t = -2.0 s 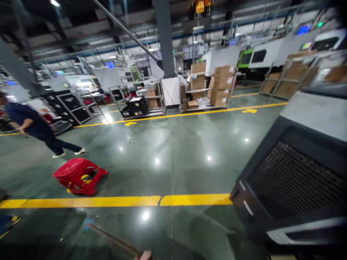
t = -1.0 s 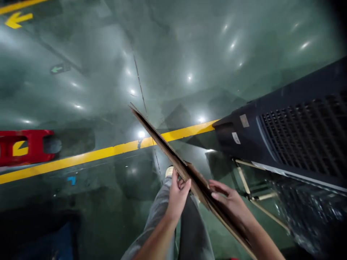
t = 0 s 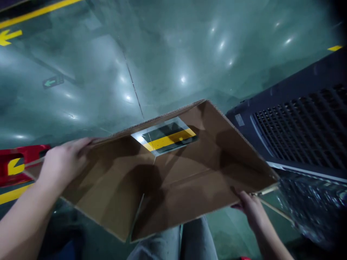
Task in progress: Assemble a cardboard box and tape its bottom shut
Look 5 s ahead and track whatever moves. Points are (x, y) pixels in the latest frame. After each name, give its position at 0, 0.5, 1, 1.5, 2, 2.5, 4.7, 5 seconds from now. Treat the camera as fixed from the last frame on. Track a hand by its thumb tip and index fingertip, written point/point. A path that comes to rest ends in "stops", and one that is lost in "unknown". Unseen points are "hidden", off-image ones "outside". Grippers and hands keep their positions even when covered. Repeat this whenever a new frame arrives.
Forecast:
brown cardboard box: (163, 170) (175, 177) (177, 178) (183, 172) (184, 171) (186, 164) (174, 169) (177, 165)
left hand: (87, 149)/(92, 141) (136, 134)/(135, 122) (128, 191)/(118, 176) (170, 170)/(167, 161) (126, 189)/(117, 182) (163, 182)/(147, 189) (168, 176)/(166, 165) (171, 175)/(167, 164)
right hand: (232, 191)/(226, 199) (228, 218)/(222, 232) (231, 177)/(230, 172) (199, 176)/(202, 163) (208, 176)/(203, 166) (211, 152)/(205, 147) unknown

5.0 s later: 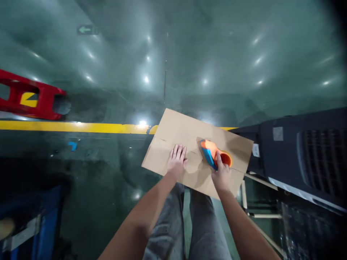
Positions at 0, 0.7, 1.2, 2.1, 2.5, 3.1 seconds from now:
blue and orange tape dispenser: (215, 155) (214, 155) (184, 146) (180, 148) (181, 148) (178, 147)
left hand: (187, 161)/(186, 149) (158, 135)/(158, 133) (157, 135)/(158, 134) (162, 139)/(165, 140) (167, 139)/(169, 141) (164, 136)/(165, 139)
right hand: (216, 166)/(222, 155) (208, 164)/(219, 155) (188, 152)/(190, 141) (186, 153)/(184, 141) (187, 153)/(185, 141) (184, 152)/(183, 141)

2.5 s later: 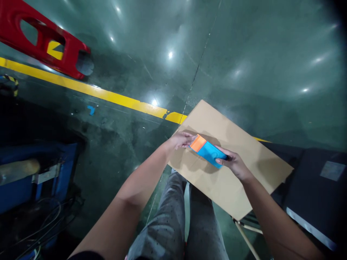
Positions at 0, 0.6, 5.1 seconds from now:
blue and orange tape dispenser: (208, 151) (206, 149) (235, 199)
right hand: (216, 160)/(215, 145) (213, 158)/(213, 144) (239, 200)/(237, 199)

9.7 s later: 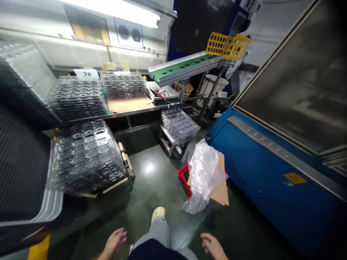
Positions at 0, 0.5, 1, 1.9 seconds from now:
clear plastic bag: (202, 176) (210, 170) (217, 165) (213, 187)

